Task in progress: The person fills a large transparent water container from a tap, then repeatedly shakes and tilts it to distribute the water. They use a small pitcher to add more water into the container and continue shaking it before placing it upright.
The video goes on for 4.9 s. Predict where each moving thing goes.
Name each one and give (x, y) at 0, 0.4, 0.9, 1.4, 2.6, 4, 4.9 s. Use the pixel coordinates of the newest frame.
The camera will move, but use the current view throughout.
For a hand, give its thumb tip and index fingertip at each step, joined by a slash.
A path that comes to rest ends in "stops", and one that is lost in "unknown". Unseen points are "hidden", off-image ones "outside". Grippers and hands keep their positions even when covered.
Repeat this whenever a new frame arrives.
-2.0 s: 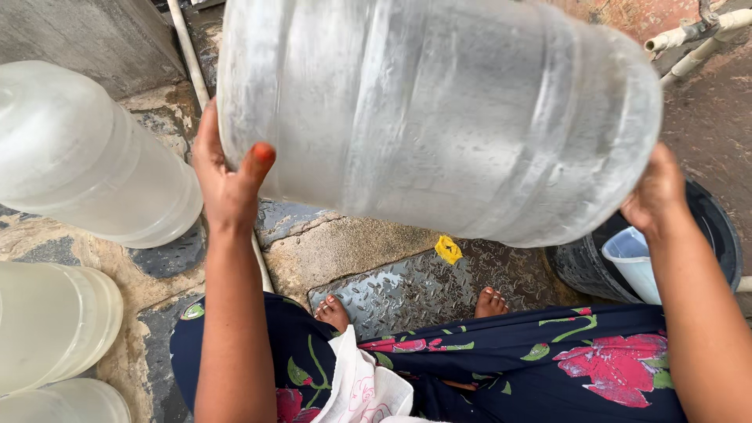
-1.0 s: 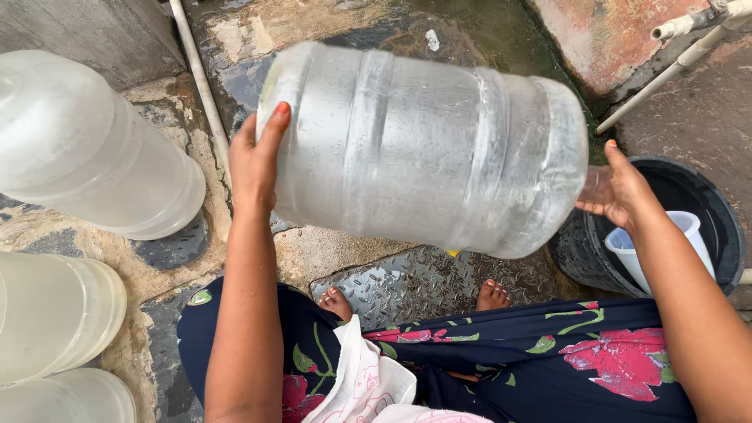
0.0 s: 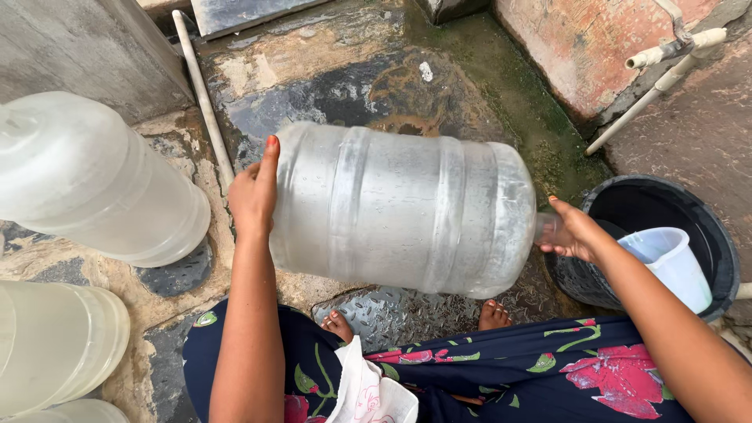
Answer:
large transparent water jug: (402, 209) (402, 117) (406, 219) (408, 190) (430, 139) (424, 205) (425, 205)
left hand: (272, 141)/(266, 159) (65, 181)/(175, 147) (302, 165)/(283, 172) (295, 162)/(283, 161) (247, 145)/(261, 127) (319, 158)/(293, 170) (298, 148)/(293, 166)
right hand: (555, 197)/(538, 220) (651, 152)/(617, 129) (564, 198)/(550, 225) (578, 182)/(562, 203) (669, 152)/(637, 164) (597, 178)/(573, 214) (597, 172)/(574, 199)

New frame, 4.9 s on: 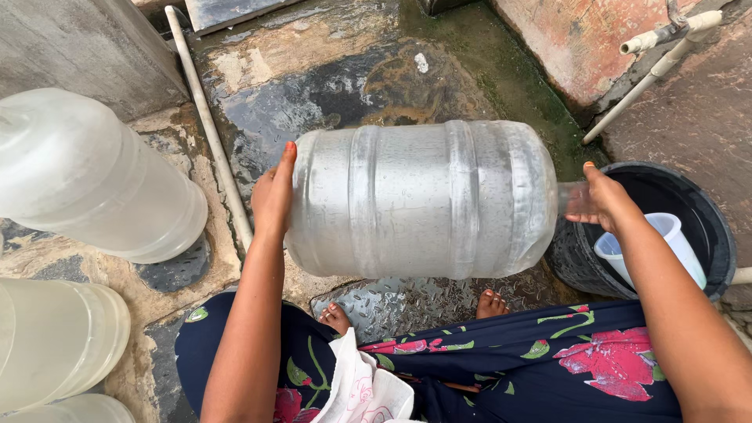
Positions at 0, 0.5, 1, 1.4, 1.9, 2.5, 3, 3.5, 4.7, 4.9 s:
large transparent water jug: (418, 200) (410, 177) (416, 192) (412, 187) (414, 194) (412, 194) (426, 113) (398, 175) (424, 130) (411, 174)
left hand: (291, 145)/(286, 165) (272, 135)/(279, 154) (287, 139)/(279, 180) (285, 138)/(282, 159) (290, 141)/(284, 164) (294, 143)/(282, 161) (172, 149)/(212, 108) (237, 147)/(255, 137) (158, 174)/(214, 138) (255, 154)/(256, 136)
right hand: (587, 163)/(565, 190) (581, 158)/(567, 180) (581, 168)/(565, 195) (575, 170)/(560, 196) (570, 175)/(554, 205) (567, 177)/(553, 207) (650, 126)/(620, 117) (571, 171)/(550, 191) (652, 130)/(619, 115) (593, 159)/(565, 185)

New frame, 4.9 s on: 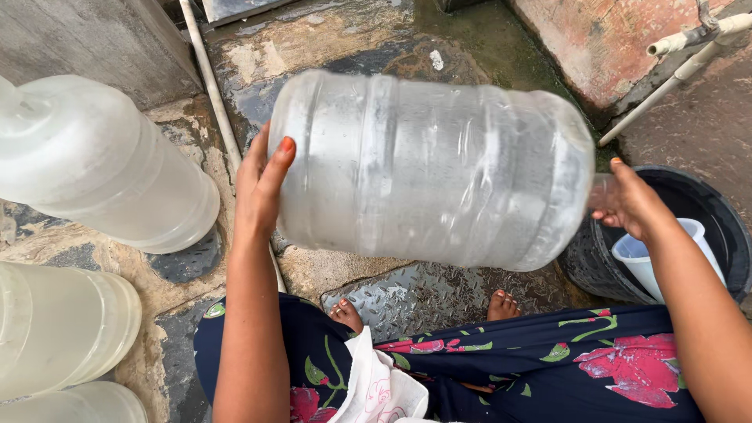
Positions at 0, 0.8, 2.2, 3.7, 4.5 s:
large transparent water jug: (430, 170) (436, 131) (419, 164) (449, 105) (428, 105)
left hand: (281, 145)/(278, 127) (262, 135)/(274, 109) (270, 127)/(267, 127) (220, 124)/(247, 107) (155, 140)/(210, 112)
right hand: (614, 162)/(583, 187) (625, 149)/(600, 161) (598, 168)/(575, 186) (670, 144)/(637, 132) (661, 142)/(637, 131)

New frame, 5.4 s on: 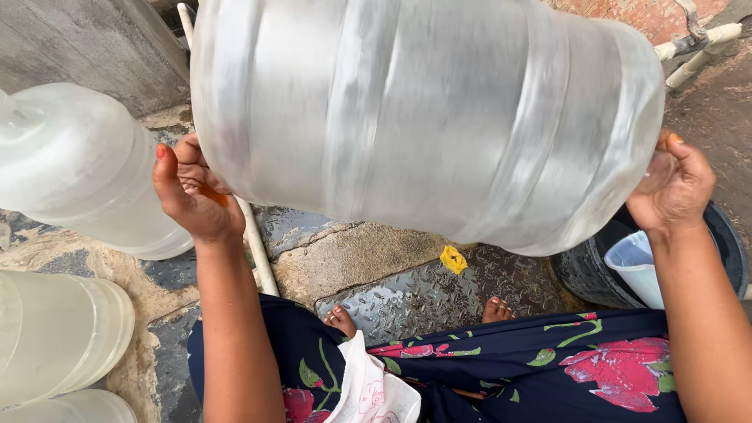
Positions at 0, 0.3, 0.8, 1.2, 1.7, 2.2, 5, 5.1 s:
large transparent water jug: (423, 115) (412, 181) (419, 120) (407, 196) (403, 122) (395, 196) (654, 17) (670, 39)
left hand: (160, 154)/(216, 138) (267, 135)/(264, 155) (148, 171)/(203, 131) (272, 149)/(254, 161) (140, 168)/(211, 136) (236, 141)/(250, 183) unknown
right hand: (677, 143)/(655, 141) (582, 180)/(564, 191) (669, 136)/(645, 141) (580, 182)/(557, 201) (661, 132)/(625, 138) (565, 166)/(553, 183) (483, 153)/(456, 135) (487, 173)/(459, 154)

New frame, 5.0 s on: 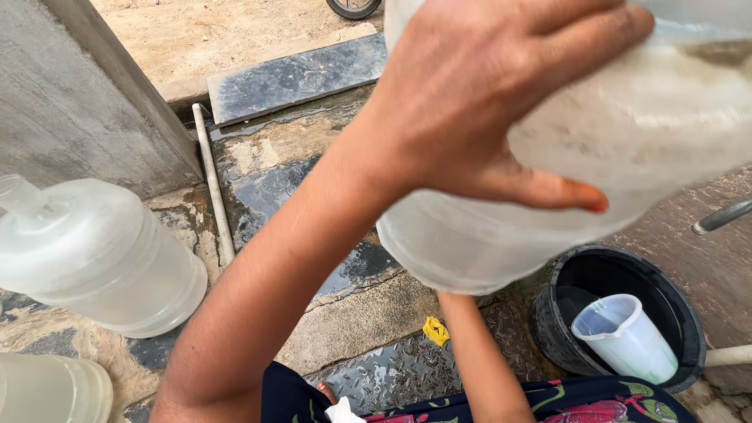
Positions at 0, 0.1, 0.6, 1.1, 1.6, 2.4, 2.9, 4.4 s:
large transparent water jug: (552, 135) (565, 149) (527, 134) (504, 140) (549, 138) (587, 111) (563, 122) (587, 139)
left hand: (571, 195)/(628, 19) (590, 249)/(637, 71) (457, 280)/(437, 233) (489, 231)/(463, 211) (503, 225)/(486, 212) (510, 219)/(500, 206) (506, 220)/(496, 207) (498, 214)/(491, 205)
right hand: (459, 220)/(436, 205) (463, 236)/(440, 221) (497, 214)/(477, 201) (487, 226)/(478, 224) (505, 213)/(493, 200) (502, 203)/(494, 189) (506, 210)/(497, 197) (526, 215)/(500, 203)

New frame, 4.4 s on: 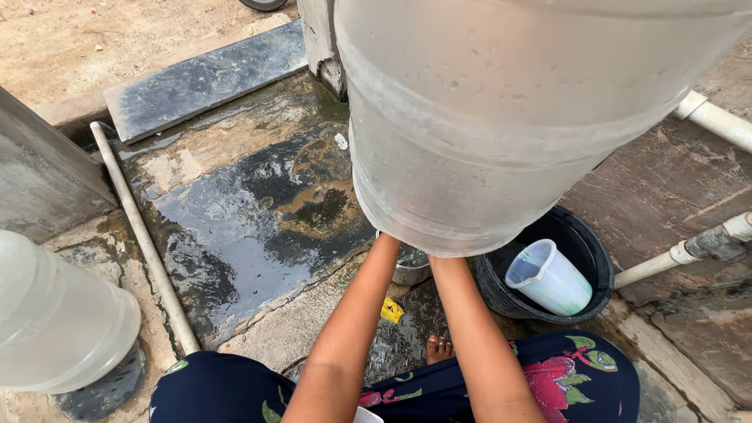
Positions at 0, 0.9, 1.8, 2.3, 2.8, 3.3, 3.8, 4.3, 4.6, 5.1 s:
large transparent water jug: (499, 106) (312, 218) (334, 250) stops
small white plastic pitcher: (549, 277) (570, 269) (454, 202) (267, 226) (249, 205) (236, 195) (230, 192) (537, 244) (508, 270) (508, 270)
left hand: (430, 194)/(423, 185) (295, 176)/(324, 167) (299, 189)/(349, 204) (347, 227)/(302, 196) (344, 227)/(306, 201) (344, 226)/(306, 200) (341, 226)/(303, 203) (367, 254)/(321, 216) (352, 266)/(319, 224) (243, 280)/(247, 294)
right hand: (458, 189)/(433, 181) (525, 261)/(526, 260) (468, 206)/(489, 198) (351, 205)/(369, 182) (354, 196)/(373, 168) (350, 190)/(365, 168) (330, 196)/(344, 188) (520, 237)/(538, 228) (428, 240)/(437, 202) (321, 213)/(335, 185)

